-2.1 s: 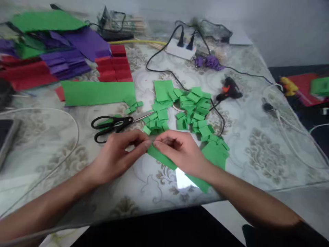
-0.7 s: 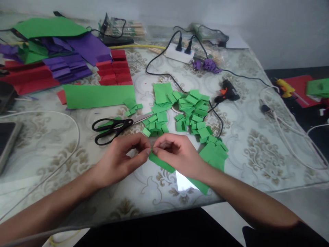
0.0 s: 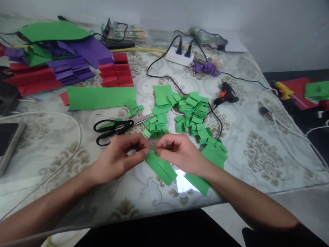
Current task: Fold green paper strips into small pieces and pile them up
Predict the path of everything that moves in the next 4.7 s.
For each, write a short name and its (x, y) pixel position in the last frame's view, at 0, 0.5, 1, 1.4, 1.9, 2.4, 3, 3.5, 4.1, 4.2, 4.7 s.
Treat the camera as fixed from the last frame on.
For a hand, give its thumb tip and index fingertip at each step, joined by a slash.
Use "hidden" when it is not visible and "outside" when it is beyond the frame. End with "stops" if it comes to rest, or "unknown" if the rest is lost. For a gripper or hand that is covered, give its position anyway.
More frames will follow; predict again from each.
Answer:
creased green paper strip: (160, 166) (158, 160) (159, 164) (161, 164) (161, 164) (161, 162) (160, 157) (160, 159) (155, 153) (155, 151) (152, 150)
left hand: (148, 150)/(145, 156) (147, 146)/(144, 152) (149, 152)/(146, 159) (147, 152)/(146, 157) (146, 152)/(146, 156) (149, 149)/(149, 155) (151, 146)/(151, 148) (151, 146)/(150, 149) (148, 141)/(147, 138) stops
right hand: (156, 153)/(157, 155) (150, 152)/(155, 149) (153, 156)/(153, 157) (154, 156)/(155, 157) (156, 154)/(156, 155) (155, 152)/(156, 154) (154, 145)/(155, 145) (153, 144)/(154, 145) (151, 154)/(153, 132) (150, 156)/(151, 133) (153, 157)/(147, 134)

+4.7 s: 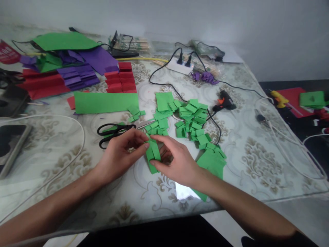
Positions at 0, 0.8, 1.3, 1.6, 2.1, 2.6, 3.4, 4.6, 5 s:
creased green paper strip: (153, 154) (161, 164) (160, 163) (159, 164) (157, 164) (160, 165) (160, 167) (163, 177) (163, 175)
left hand: (150, 144)/(147, 141) (152, 149)/(154, 144) (150, 147)/(150, 144) (150, 147)/(152, 143) (149, 145)/(154, 143) (148, 145)/(153, 143) (151, 148)/(154, 146) (148, 170)/(159, 160) (149, 167)/(156, 161)
right hand: (154, 161)/(149, 138) (158, 150)/(156, 147) (157, 151)/(156, 141) (156, 154)/(155, 141) (156, 161)/(155, 140) (158, 153)/(155, 141) (156, 150)/(156, 145) (158, 156)/(154, 154) (158, 155)/(155, 153)

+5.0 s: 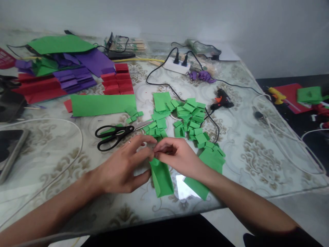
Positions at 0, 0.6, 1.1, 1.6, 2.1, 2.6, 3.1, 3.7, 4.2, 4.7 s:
creased green paper strip: (161, 176) (161, 175) (156, 167) (148, 163) (152, 159) (151, 153) stops
left hand: (148, 168)/(154, 161) (150, 163)/(155, 161) (144, 155)/(149, 157) (144, 154)/(149, 153) (145, 156)/(148, 154) (151, 149)/(149, 150) (151, 145)/(146, 151) (150, 146)/(147, 147) (149, 146)/(147, 141) (149, 146)/(146, 141)
right hand: (156, 156)/(153, 154) (156, 159)/(154, 155) (159, 150)/(154, 152) (159, 157)/(155, 154) (157, 155)/(156, 151) (152, 160)/(155, 151) (152, 160)/(156, 150) (151, 155)/(161, 149) (154, 147)/(161, 142) (154, 148)/(161, 140)

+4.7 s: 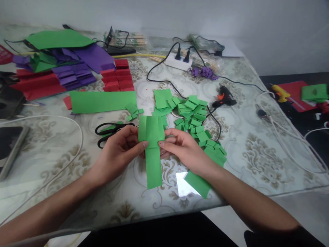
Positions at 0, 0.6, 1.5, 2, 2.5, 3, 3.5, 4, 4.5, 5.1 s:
creased green paper strip: (153, 149) (152, 148) (153, 148) (153, 147) (153, 147) (153, 147) (150, 163) (155, 166) (154, 176) (155, 154)
left hand: (150, 143)/(147, 139) (150, 143)/(146, 139) (154, 150)/(149, 148) (153, 148)/(149, 149) (152, 147)/(149, 148) (150, 148)/(149, 142) (146, 162)/(153, 151) (142, 161)/(149, 156) (144, 163)/(145, 162) (148, 153)/(144, 145)
right hand: (154, 145)/(162, 138) (152, 153)/(161, 136) (150, 155)/(172, 150) (151, 148)/(166, 148) (151, 152)/(167, 148) (153, 149)/(160, 143) (161, 152)/(158, 148) (161, 159)/(163, 158) (164, 158)/(161, 152) (170, 145)/(159, 152)

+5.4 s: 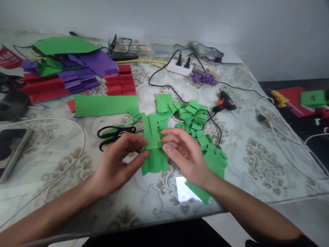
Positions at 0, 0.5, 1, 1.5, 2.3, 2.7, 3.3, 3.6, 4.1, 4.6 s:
creased green paper strip: (154, 147) (156, 146) (156, 146) (158, 147) (158, 147) (159, 147) (159, 150) (159, 148) (155, 146) (151, 151)
left hand: (145, 152)/(145, 146) (146, 151)/(146, 144) (148, 154)/(151, 149) (147, 153)/(151, 148) (147, 153)/(152, 148) (150, 156)/(150, 150) (151, 156)/(153, 152) (151, 153)/(150, 149) (152, 148)/(149, 154) (154, 148)/(151, 151)
right hand: (163, 146)/(161, 135) (160, 147)/(161, 143) (157, 150)/(157, 148) (159, 149)/(158, 147) (158, 149)/(159, 144) (160, 146)/(163, 143) (160, 147)/(161, 142) (159, 148)/(162, 140) (153, 149)/(166, 158) (147, 166)/(166, 163)

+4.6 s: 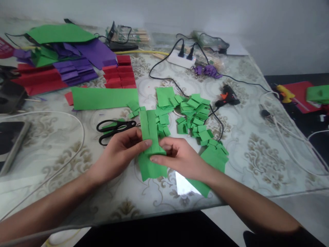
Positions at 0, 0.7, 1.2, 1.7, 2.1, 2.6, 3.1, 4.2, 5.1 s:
creased green paper strip: (152, 145) (152, 146) (152, 145) (151, 144) (151, 145) (151, 145) (154, 144) (161, 143) (163, 141)
left hand: (154, 142)/(152, 145) (155, 144)/(147, 147) (157, 146)/(157, 143) (157, 148)/(156, 145) (155, 145)/(152, 144) (152, 145)/(144, 148) (151, 141)/(144, 147) (152, 150)/(152, 141) (153, 149)/(156, 140)
right hand: (147, 160)/(166, 157) (150, 153)/(156, 154) (157, 154)/(158, 150) (161, 152)/(157, 150) (158, 148)/(155, 143) (153, 147)/(155, 149) (153, 143)/(158, 150) (155, 139)/(175, 149) (155, 140)/(163, 146)

